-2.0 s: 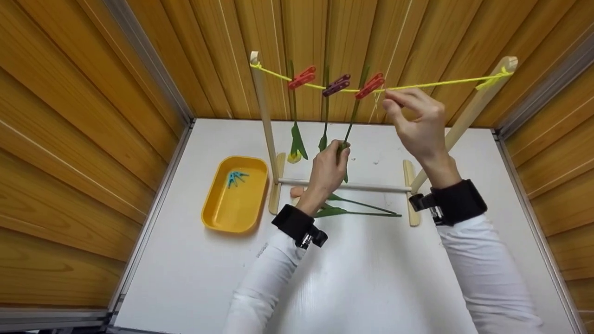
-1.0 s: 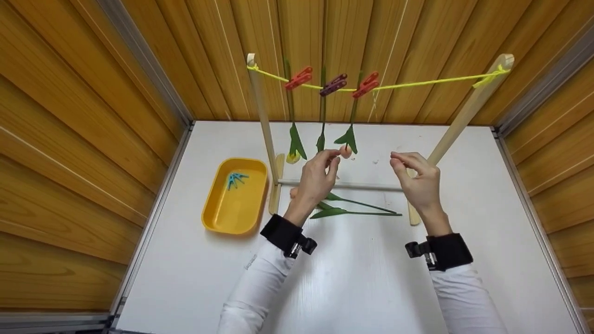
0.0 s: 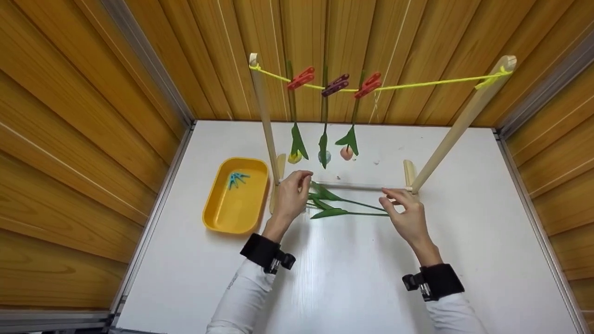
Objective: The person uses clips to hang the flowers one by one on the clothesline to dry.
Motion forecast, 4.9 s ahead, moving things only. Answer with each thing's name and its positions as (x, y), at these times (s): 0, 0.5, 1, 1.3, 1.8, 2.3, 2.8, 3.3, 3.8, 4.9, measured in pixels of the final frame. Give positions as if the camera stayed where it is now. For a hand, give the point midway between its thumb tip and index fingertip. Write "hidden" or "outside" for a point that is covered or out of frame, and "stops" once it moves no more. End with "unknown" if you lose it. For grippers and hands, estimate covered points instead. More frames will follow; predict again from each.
blue clothespin: (233, 182) (233, 182) (233, 182) (233, 182) (236, 177) (235, 182) (239, 187) (243, 192) (246, 197) (274, 186)
left hand: (316, 178) (286, 176) (261, 180) (251, 186) (243, 187) (245, 194) (247, 202) (248, 199) (244, 200) (278, 191)
right hand: (387, 197) (381, 207) (380, 214) (380, 216) (379, 218) (380, 221) (380, 220) (384, 221) (382, 222) (374, 200)

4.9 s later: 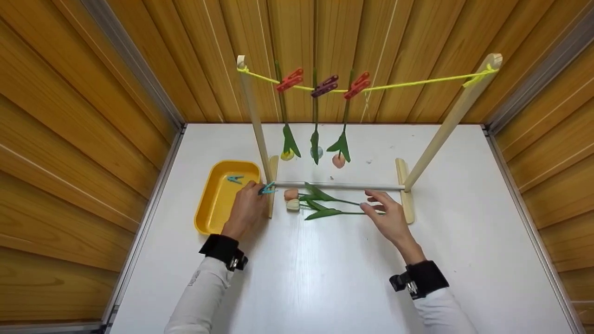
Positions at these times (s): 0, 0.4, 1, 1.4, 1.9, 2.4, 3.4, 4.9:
blue clothespin: (266, 189) (288, 189) (314, 193) (325, 197) (330, 201) (332, 204) (349, 201) (354, 207)
left hand: (271, 193) (294, 194) (317, 196) (327, 199) (333, 203) (337, 206) (330, 205) (333, 216)
right hand: (368, 200) (362, 187) (345, 193) (338, 198) (336, 204) (341, 207) (360, 207) (364, 214)

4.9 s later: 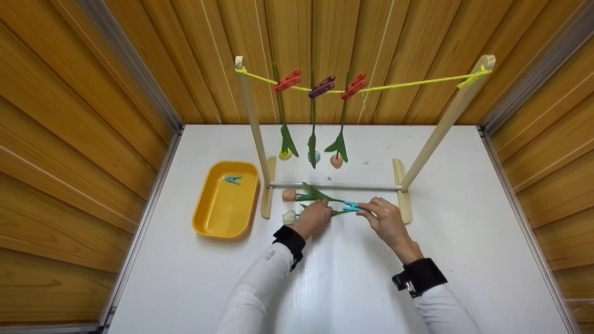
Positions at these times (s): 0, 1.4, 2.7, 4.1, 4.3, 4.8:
blue clothespin: (351, 207) (351, 215) (350, 214) (396, 127) (401, 105) (397, 82)
white tulip: (331, 212) (341, 193) (349, 142) stops
left hand: (330, 216) (342, 197) (351, 154) stops
right hand: (361, 213) (361, 221) (362, 218) (411, 130) (416, 108) (415, 81)

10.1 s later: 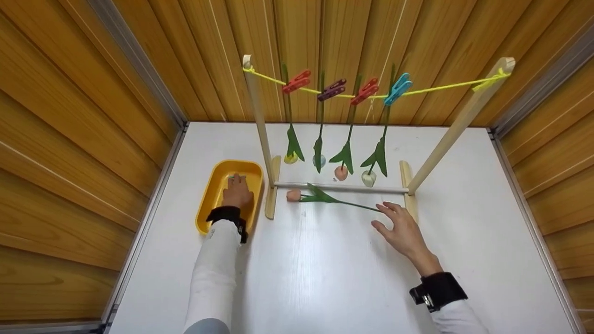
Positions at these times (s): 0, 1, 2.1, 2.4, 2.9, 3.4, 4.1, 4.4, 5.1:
light blue clothespin: hidden hidden (243, 191) (247, 184) (281, 189) (312, 195) (338, 202) (341, 205) (344, 208)
left hand: (252, 185) (250, 191) (242, 197) (250, 187) (287, 193) (315, 198) (339, 205) (344, 208) (348, 210)
right hand: (381, 217) (377, 218) (372, 213) (368, 208) (364, 208) (360, 208) (352, 206) (348, 207) (352, 211)

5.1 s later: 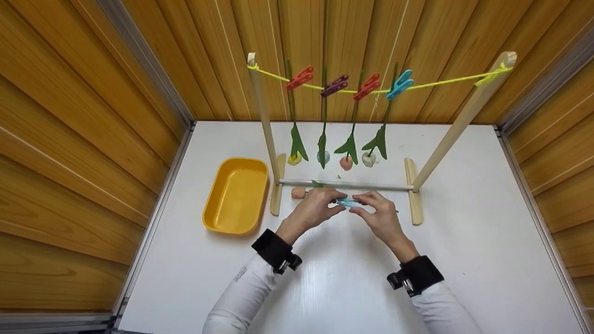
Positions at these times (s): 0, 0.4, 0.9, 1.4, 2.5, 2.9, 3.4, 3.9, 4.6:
light blue clothespin: (347, 202) (355, 201) (361, 202) (364, 205) (366, 205) (367, 205) (367, 205) (369, 208) (369, 211)
peach tulip: (344, 196) (344, 196) (344, 196) (342, 197) (332, 206) (332, 208) (332, 207) (332, 203) (349, 178)
left hand: (352, 206) (338, 198) (336, 199) (344, 202) (330, 212) (331, 211) (327, 211) (324, 208) (348, 184)
right hand: (356, 207) (365, 206) (372, 208) (376, 211) (376, 212) (377, 211) (377, 212) (380, 215) (380, 217)

